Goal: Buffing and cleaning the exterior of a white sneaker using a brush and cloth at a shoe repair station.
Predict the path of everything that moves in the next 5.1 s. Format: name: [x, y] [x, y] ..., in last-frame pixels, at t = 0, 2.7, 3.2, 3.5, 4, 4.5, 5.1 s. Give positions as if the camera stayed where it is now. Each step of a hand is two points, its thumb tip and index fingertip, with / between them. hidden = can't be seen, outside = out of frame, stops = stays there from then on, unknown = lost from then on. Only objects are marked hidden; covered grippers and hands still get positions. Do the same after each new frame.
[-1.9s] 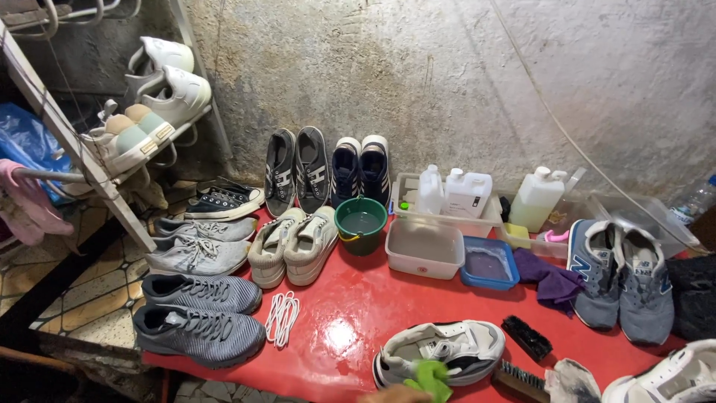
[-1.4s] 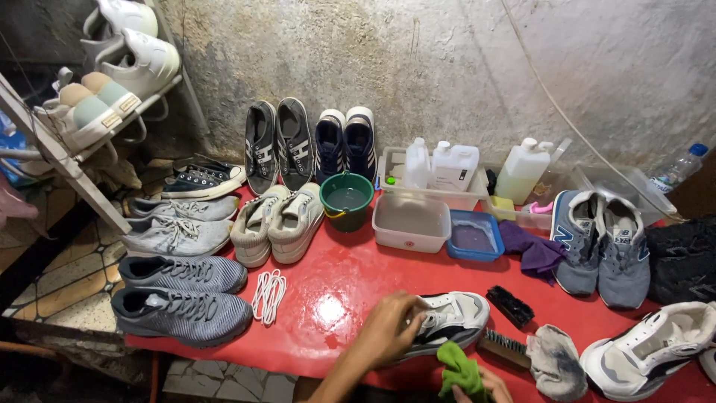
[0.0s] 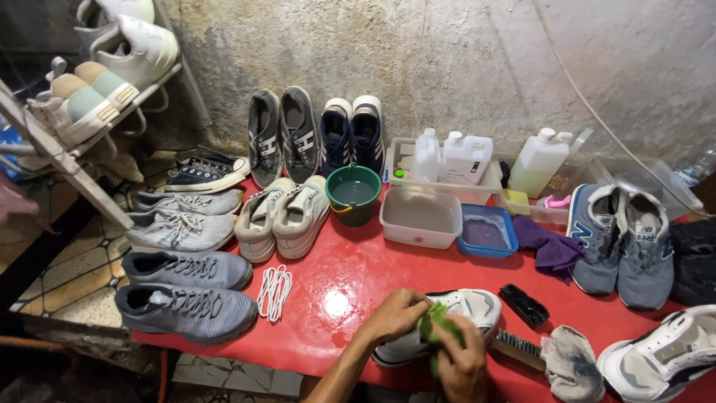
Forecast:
white sneaker with black and grey side panels: [445, 322] [432, 314] [431, 305] [431, 306] [436, 317] [434, 320] [445, 312]
green cloth: [437, 328] hidden hidden hidden [406, 359] [410, 370] [432, 327]
left hand: [428, 305]/[435, 318] [386, 322]/[382, 300] [383, 313]/[379, 292] [389, 324]/[381, 297] [398, 338]/[392, 327] [388, 346]/[389, 327] [396, 356]/[387, 318]

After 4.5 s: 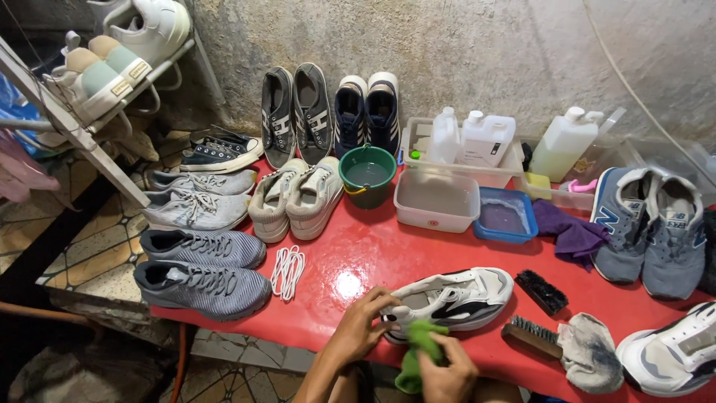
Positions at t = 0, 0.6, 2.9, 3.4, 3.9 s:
white sneaker with black and grey side panels: [447, 302] [458, 294] [454, 318] [455, 315] [419, 293]
green cloth: [421, 351] [445, 309] [444, 368] [427, 368] [407, 368]
left hand: [399, 327]/[401, 308] [407, 337]/[399, 299] [431, 276]/[439, 317] [446, 288]/[439, 309] [403, 367]/[413, 347]
right hand: [421, 345]/[428, 335] [431, 333]/[418, 306] [455, 387]/[450, 359] unknown

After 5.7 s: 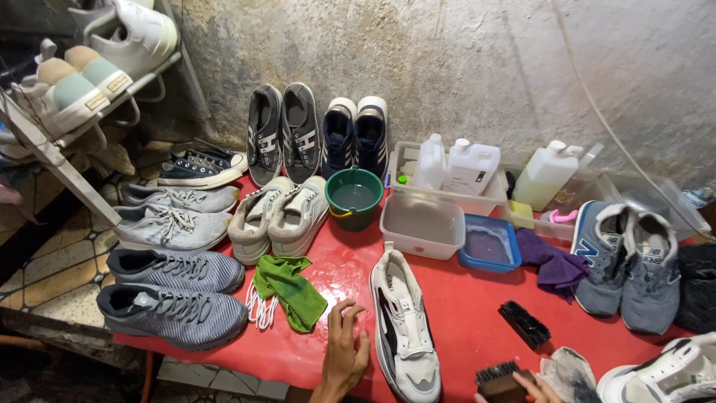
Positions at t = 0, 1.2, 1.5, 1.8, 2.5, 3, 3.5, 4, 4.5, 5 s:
wooden shoe brush: [501, 381] [492, 238] [501, 236] [473, 279] [452, 366] [426, 375] [427, 381] [444, 375] [443, 366] [455, 358]
left hand: [362, 332]/[365, 309] [363, 333]/[360, 313] [363, 333]/[361, 316] [370, 333]/[364, 320] [403, 358]/[413, 328] [404, 357]/[413, 326] stops
right hand: [520, 401]/[513, 373] [480, 252]/[489, 231] [491, 244]/[506, 225] [464, 295]/[479, 272] [427, 382]/[447, 353] [402, 401]/[420, 362] [405, 400]/[421, 365] [425, 393]/[442, 362] [425, 376]/[442, 350] [429, 368]/[454, 343]

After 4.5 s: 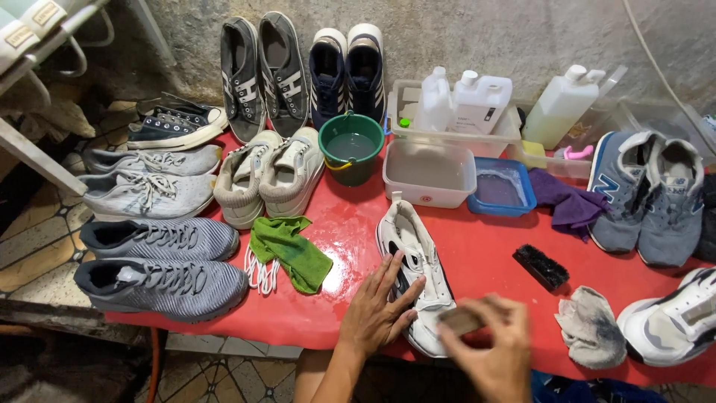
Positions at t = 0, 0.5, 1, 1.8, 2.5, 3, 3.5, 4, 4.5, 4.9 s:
wooden shoe brush: [463, 320] [474, 310] [476, 309] [439, 333] [451, 315] [450, 328] [450, 329] [451, 329] [452, 327] [461, 317]
right hand: [441, 331]/[459, 303] [444, 322]/[470, 295] [445, 324]/[471, 296] [413, 360]/[427, 316] [432, 336]/[449, 299] [429, 345]/[444, 311] [431, 344]/[444, 314] [429, 351]/[448, 313] [426, 351]/[448, 311] [439, 332]/[462, 302]

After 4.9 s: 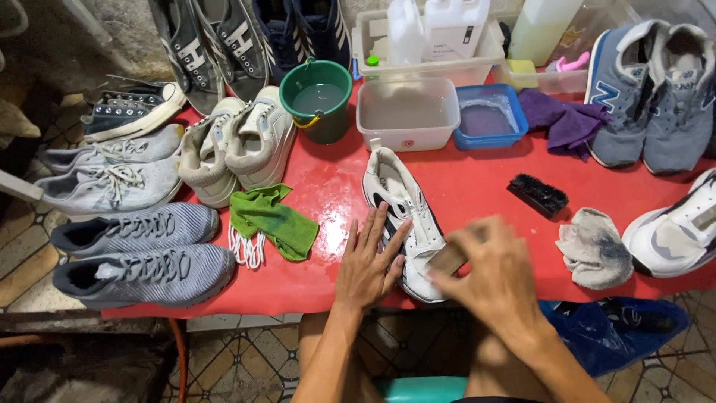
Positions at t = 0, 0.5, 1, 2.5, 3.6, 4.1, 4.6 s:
wooden shoe brush: [451, 256] [448, 261] [458, 254] [436, 277] [464, 244] [456, 250] [462, 250]
right hand: [431, 275]/[450, 241] [428, 282]/[448, 245] [434, 274]/[454, 241] [415, 305]/[427, 259] [435, 265]/[462, 231] [430, 270]/[460, 236] [439, 272]/[463, 234]

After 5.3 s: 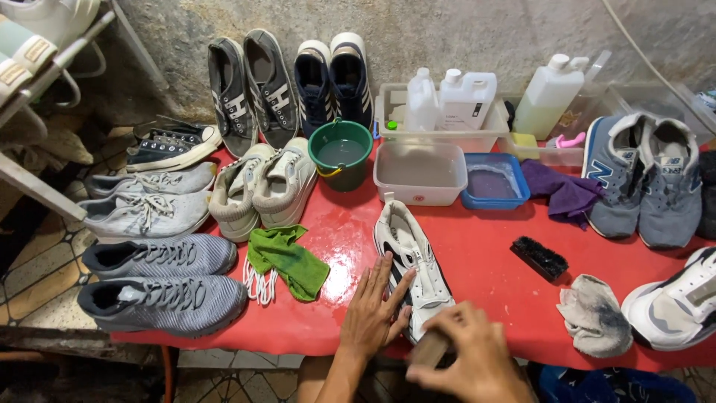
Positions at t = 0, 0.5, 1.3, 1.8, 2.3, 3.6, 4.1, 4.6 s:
wooden shoe brush: [433, 346] [422, 338] [460, 324] [462, 345] [433, 350] [464, 317] [464, 311] [442, 320]
left hand: [410, 305]/[414, 270] [407, 303]/[413, 270] [408, 304]/[412, 270] [406, 304]/[410, 270] [407, 303]/[411, 270] [432, 288]/[417, 237] [424, 281]/[391, 267] [424, 275]/[394, 267]
right hand: [410, 375]/[425, 331] [400, 370]/[415, 325] [440, 347]/[452, 312] [443, 369]/[457, 329] [413, 376]/[424, 333] [441, 343]/[460, 303] [446, 339]/[461, 298] [425, 349]/[438, 310]

